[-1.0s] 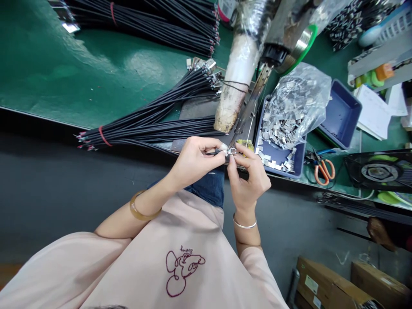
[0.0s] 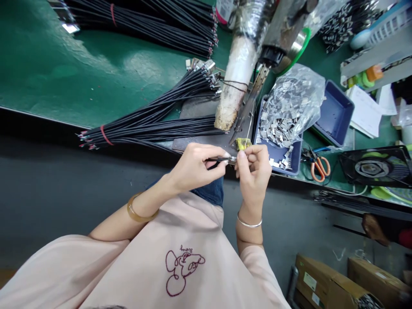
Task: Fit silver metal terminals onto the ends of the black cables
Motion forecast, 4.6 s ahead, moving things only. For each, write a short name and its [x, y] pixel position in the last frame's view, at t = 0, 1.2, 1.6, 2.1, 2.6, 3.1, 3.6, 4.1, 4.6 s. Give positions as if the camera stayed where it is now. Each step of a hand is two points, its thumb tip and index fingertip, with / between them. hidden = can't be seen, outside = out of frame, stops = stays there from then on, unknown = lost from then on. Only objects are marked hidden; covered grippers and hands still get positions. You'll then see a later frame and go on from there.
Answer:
silver metal terminal: [234, 160] [233, 147] [232, 146] [233, 146] [233, 157] hidden hidden hidden hidden
silver metal terminal: hidden hidden hidden hidden hidden hidden [282, 154] [231, 154] [229, 156]
left hand: [222, 163]/[227, 165] [228, 149]/[225, 155] [227, 149]/[224, 155] [227, 150]/[224, 156] [225, 160]/[224, 167] [214, 138]/[215, 141] [220, 166]/[218, 173] [225, 156]/[221, 164] [226, 161]/[224, 164]
right hand: [239, 153]/[240, 156] [233, 155]/[232, 153] [233, 159]/[232, 163] [232, 154]/[231, 154] [247, 166]/[246, 165] [275, 142]/[277, 146] [278, 147]/[281, 152] [233, 160]/[232, 161] [230, 160]/[229, 160]

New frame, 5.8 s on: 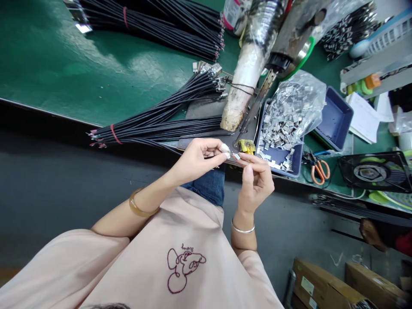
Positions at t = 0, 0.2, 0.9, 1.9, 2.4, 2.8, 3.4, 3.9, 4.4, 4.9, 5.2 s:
silver metal terminal: [236, 157] [241, 157] [233, 151] [236, 148] [236, 151] [238, 157] [235, 158] [237, 151] [237, 146] stops
left hand: [231, 158]/[229, 161] [230, 159]/[229, 162] [230, 155]/[230, 158] [229, 152]/[229, 156] [230, 154]/[229, 158] [228, 159]/[231, 163] [230, 162]/[225, 168] [232, 156]/[223, 164] [230, 150]/[229, 157] stops
right hand: [246, 167]/[242, 168] [242, 165]/[242, 165] [233, 164]/[234, 165] [237, 156]/[236, 158] [235, 159]/[236, 162] [244, 157]/[246, 158] [240, 158]/[237, 159] [242, 160]/[244, 160] [237, 153]/[236, 154] [235, 159]/[236, 162] [237, 157]/[236, 160]

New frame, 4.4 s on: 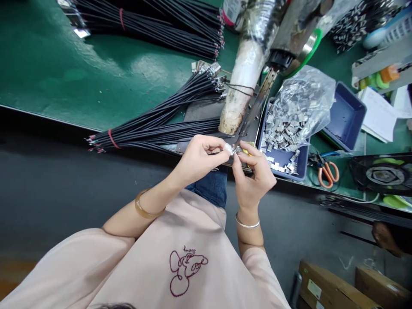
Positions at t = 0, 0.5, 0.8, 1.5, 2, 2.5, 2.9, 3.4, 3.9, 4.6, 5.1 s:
silver metal terminal: [236, 150] [236, 152] [237, 151] [229, 183] hidden hidden hidden hidden hidden hidden hidden
black cable: hidden hidden hidden hidden hidden [146, 152] [158, 153] [161, 153] [158, 153] stops
silver metal terminal: hidden hidden hidden hidden hidden [285, 159] [259, 163] [241, 159] [237, 163] [233, 162] [236, 155]
left hand: [229, 154]/[228, 162] [227, 158]/[224, 165] [229, 155]/[226, 164] [224, 178]/[222, 183] [220, 146]/[222, 147] [220, 178]/[220, 179] [233, 165]/[228, 163] [235, 167]/[226, 170] [230, 163]/[227, 168] [230, 166]/[226, 168] [230, 159]/[223, 166]
right hand: [237, 157]/[235, 158] [235, 163]/[235, 166] [236, 161]/[235, 164] [315, 185]/[324, 180] [271, 154]/[272, 158] [279, 152]/[283, 158] [256, 164]/[263, 172] [243, 164]/[243, 164] [240, 170]/[241, 170] [239, 171]/[239, 171] [231, 168]/[231, 171]

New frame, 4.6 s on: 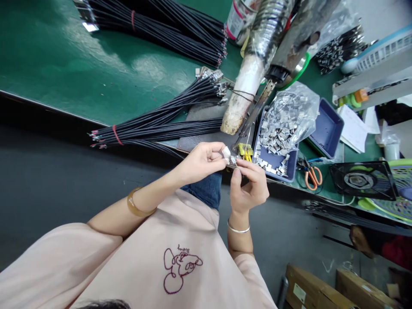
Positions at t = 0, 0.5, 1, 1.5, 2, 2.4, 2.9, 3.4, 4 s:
silver metal terminal: [233, 160] [235, 155] [236, 150] [236, 151] [235, 152] [236, 151] [236, 152] [237, 150] [235, 154]
left hand: [230, 164]/[226, 166] [229, 157]/[223, 164] [230, 153]/[224, 159] [228, 152]/[224, 158] [228, 152]/[224, 159] [228, 152]/[226, 158] [228, 154]/[225, 159] [230, 151]/[227, 156] [229, 156]/[226, 163]
right hand: [238, 168]/[238, 168] [230, 166]/[230, 168] [234, 161]/[235, 161] [234, 161]/[235, 161] [234, 160]/[235, 161] [235, 158]/[234, 157] [234, 161]/[235, 161] [235, 157]/[233, 156] [236, 159]/[236, 159]

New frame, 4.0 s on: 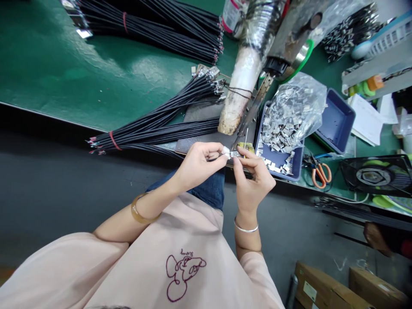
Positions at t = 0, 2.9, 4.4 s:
silver metal terminal: [234, 154] [225, 163] [226, 164]
right hand: [236, 160]/[235, 160] [219, 171]/[222, 163] [229, 167]/[226, 157]

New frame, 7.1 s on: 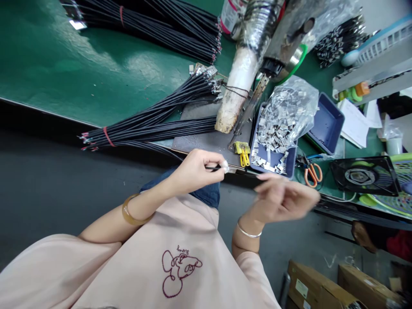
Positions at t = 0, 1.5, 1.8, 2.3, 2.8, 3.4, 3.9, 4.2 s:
silver metal terminal: hidden hidden [260, 161] [232, 159] [228, 157] [228, 159] [226, 159] [233, 160]
left hand: [222, 171]/[221, 176] [217, 158]/[219, 160] [222, 161]/[223, 165] [223, 166]/[223, 168] [224, 160]/[223, 163] [224, 161]/[223, 167] [221, 164]/[222, 169] [226, 164]/[222, 168]
right hand: [271, 179]/[273, 182] [271, 154]/[273, 157] [264, 156]/[268, 164] [239, 162]/[237, 163] [229, 163]/[228, 162] [232, 165]/[228, 163] [229, 165]/[226, 165] [243, 169]/[240, 165]

